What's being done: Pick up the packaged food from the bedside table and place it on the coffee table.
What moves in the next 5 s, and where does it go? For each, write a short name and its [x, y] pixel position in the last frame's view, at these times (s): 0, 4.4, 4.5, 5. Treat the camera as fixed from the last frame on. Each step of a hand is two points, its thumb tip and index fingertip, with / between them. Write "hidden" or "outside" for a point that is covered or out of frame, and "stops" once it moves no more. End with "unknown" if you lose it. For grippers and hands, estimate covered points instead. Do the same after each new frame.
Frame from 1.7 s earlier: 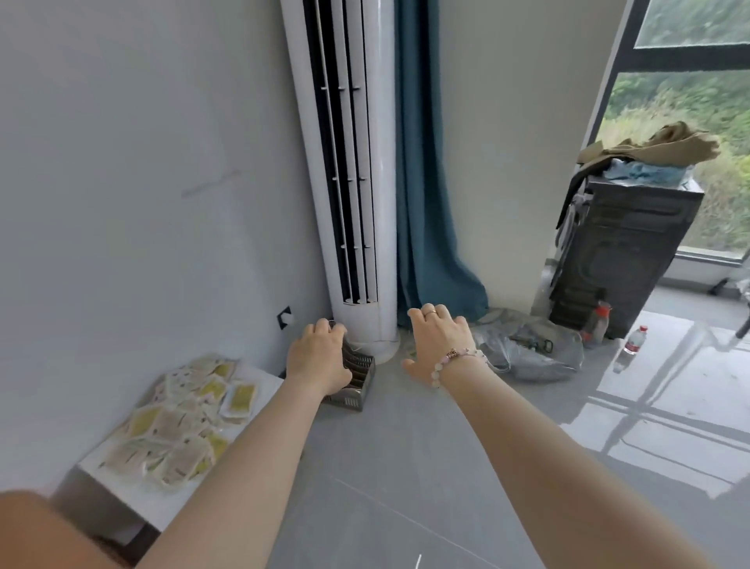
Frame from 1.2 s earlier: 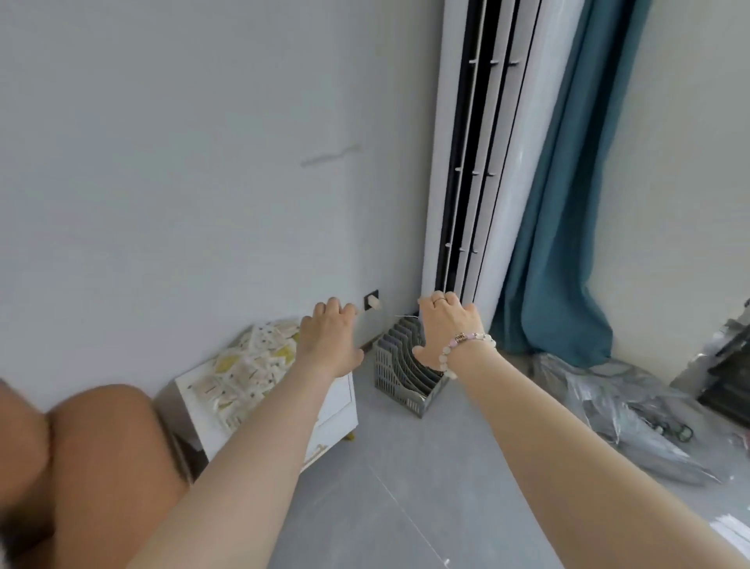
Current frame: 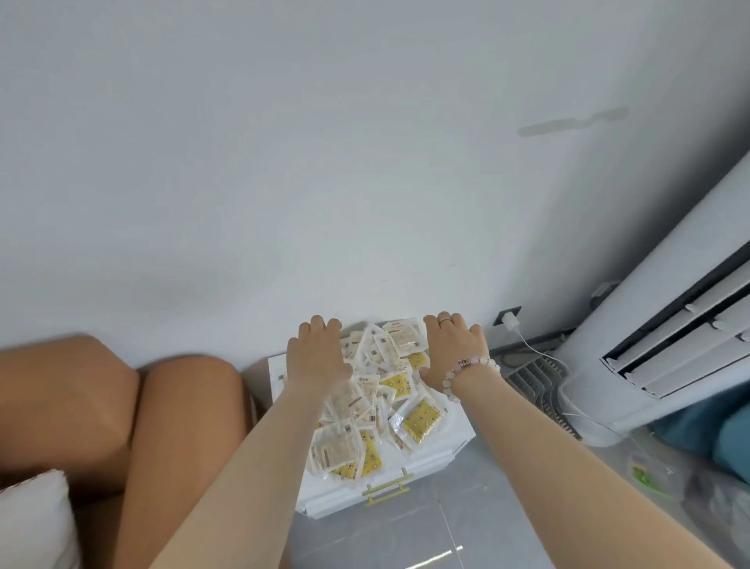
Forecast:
bunch of yellow food packets: hidden [336, 413] [338, 396] [339, 323]
bunch of yellow and white food packets: [418, 419] [446, 414] [448, 405] [429, 327]
left hand: [340, 360]/[337, 324] [343, 406]/[338, 410] [346, 393]/[342, 395] [349, 315]/[345, 320]
right hand: [421, 356]/[427, 324] [446, 415]/[453, 431] [448, 405]/[455, 422] [433, 327]/[433, 337]

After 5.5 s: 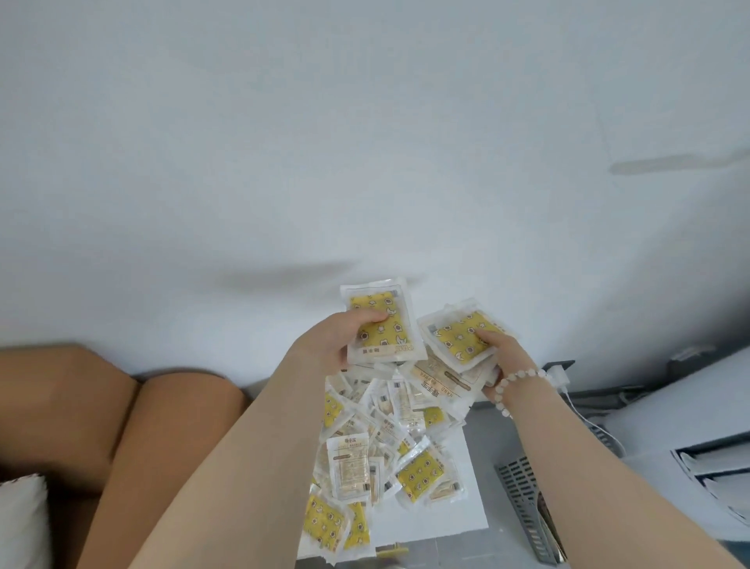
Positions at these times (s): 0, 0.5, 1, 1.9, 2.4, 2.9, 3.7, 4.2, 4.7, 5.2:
bunch of yellow food packets: [381, 320] [461, 331] [638, 488] hidden hidden hidden hidden hidden hidden hidden
bunch of yellow and white food packets: [461, 345] [530, 378] outside hidden hidden hidden hidden hidden hidden hidden
left hand: [390, 316]/[393, 317] [472, 329]/[469, 333] [651, 490]/[652, 495] unknown
right hand: [470, 333]/[457, 336] [547, 361]/[535, 367] outside/[705, 568] unknown

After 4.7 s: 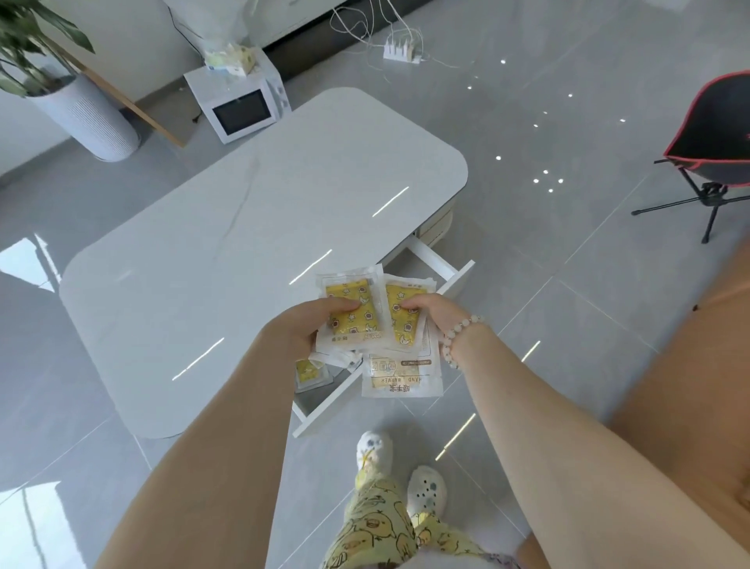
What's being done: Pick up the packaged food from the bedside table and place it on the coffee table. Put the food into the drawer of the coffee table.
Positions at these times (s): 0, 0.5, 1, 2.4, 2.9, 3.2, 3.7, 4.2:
bunch of yellow food packets: [353, 309] [345, 245] [330, 250] [352, 330] [354, 332] [353, 331] [348, 322] [348, 322]
bunch of yellow and white food packets: [404, 326] [388, 259] [366, 250] [367, 320] [365, 316] [364, 314] stops
left hand: [364, 308]/[363, 311] [353, 244]/[352, 249] [338, 249]/[337, 255] [355, 328]/[350, 330] [354, 328]/[338, 339] [354, 333]/[336, 340] [347, 324]/[328, 326] [273, 282]/[248, 274]
right hand: [398, 306]/[392, 310] [379, 240]/[381, 249] [349, 239]/[353, 252] [357, 317]/[366, 321] unknown

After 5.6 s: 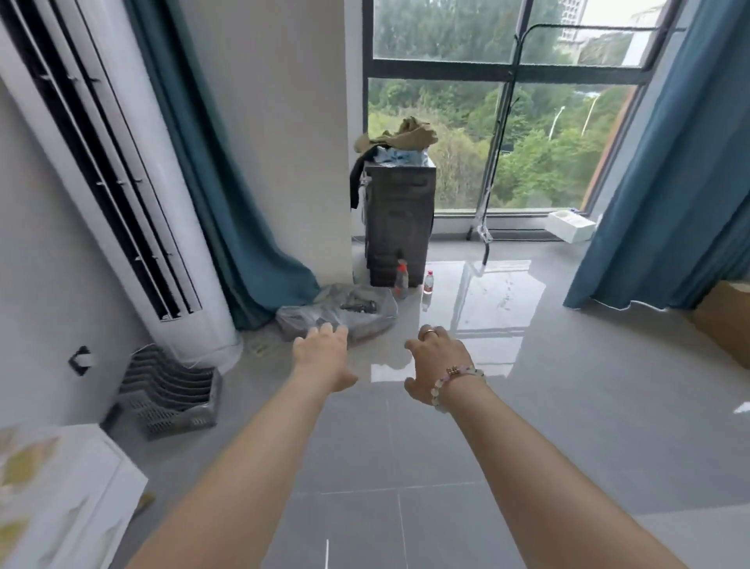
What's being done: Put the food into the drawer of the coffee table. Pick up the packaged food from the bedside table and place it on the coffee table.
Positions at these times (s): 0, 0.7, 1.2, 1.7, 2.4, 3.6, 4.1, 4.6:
left hand: [353, 362]/[344, 322] [186, 338]/[167, 318] [114, 334]/[83, 324] outside outside outside outside outside
right hand: [405, 368]/[405, 340] [234, 322]/[228, 300] [145, 309]/[137, 294] [12, 363]/outside outside outside outside outside

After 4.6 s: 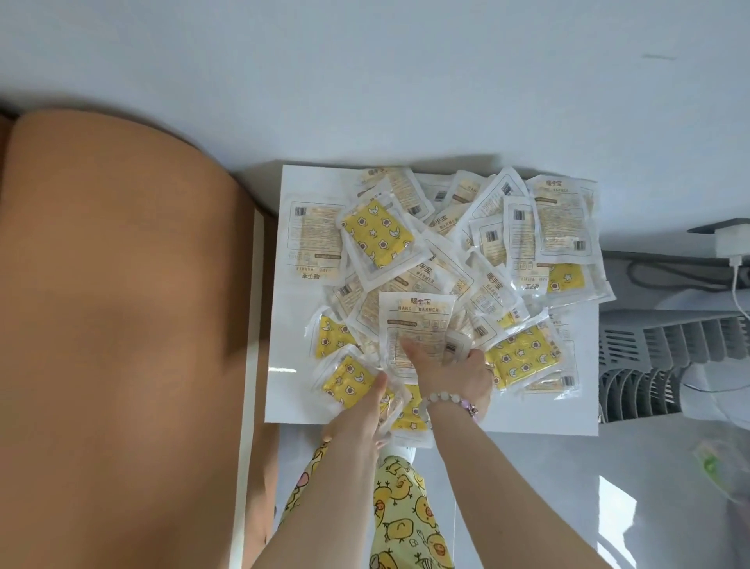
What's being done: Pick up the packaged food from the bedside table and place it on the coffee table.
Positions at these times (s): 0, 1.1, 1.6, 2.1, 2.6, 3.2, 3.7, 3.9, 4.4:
bunch of yellow food packets: [361, 388] [358, 376] [424, 420] [691, 312] hidden hidden hidden hidden hidden
bunch of white printed food packets: [415, 331] [455, 329] [536, 362] outside hidden hidden hidden hidden hidden
left hand: [386, 376]/[378, 400] [396, 361]/[385, 372] [466, 411]/[466, 424] [739, 272]/[625, 327] unknown
right hand: [403, 335]/[457, 355] [442, 333]/[465, 338] [535, 361]/[538, 365] outside unknown

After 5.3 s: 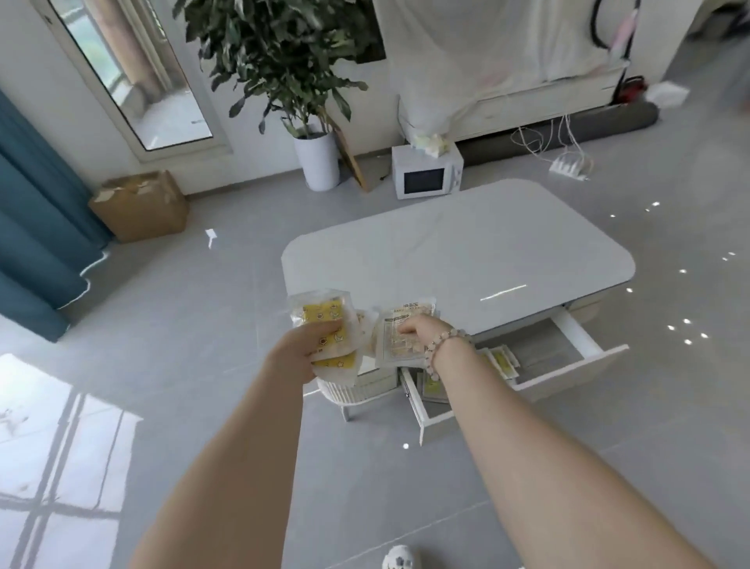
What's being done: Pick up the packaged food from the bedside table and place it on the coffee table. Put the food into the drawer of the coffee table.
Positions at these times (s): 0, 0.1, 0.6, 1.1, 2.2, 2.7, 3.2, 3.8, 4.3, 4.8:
bunch of yellow food packets: [329, 332] [354, 309] [491, 266] [592, 229] [508, 345] [477, 355] [471, 357] [471, 351] [471, 351] hidden
bunch of white printed food packets: [405, 332] [424, 319] [553, 298] [640, 248] [531, 347] [495, 360] [490, 361] [492, 358] [492, 358] hidden
left hand: [341, 325]/[346, 329] [369, 307]/[370, 312] [497, 271]/[495, 276] [585, 240]/[580, 245] [510, 353]/[505, 358] [478, 361]/[470, 371] [468, 366]/[459, 373] [471, 364]/[448, 370] [448, 276]/[432, 255] [393, 225]/[368, 203]
right hand: [400, 326]/[397, 330] [418, 313]/[415, 317] [546, 294]/[540, 301] [635, 240]/[628, 250] [525, 347]/[526, 352] [493, 363]/[496, 368] [493, 361]/[502, 347] [490, 364]/[496, 349] [491, 256]/[480, 251] [436, 187]/[418, 165]

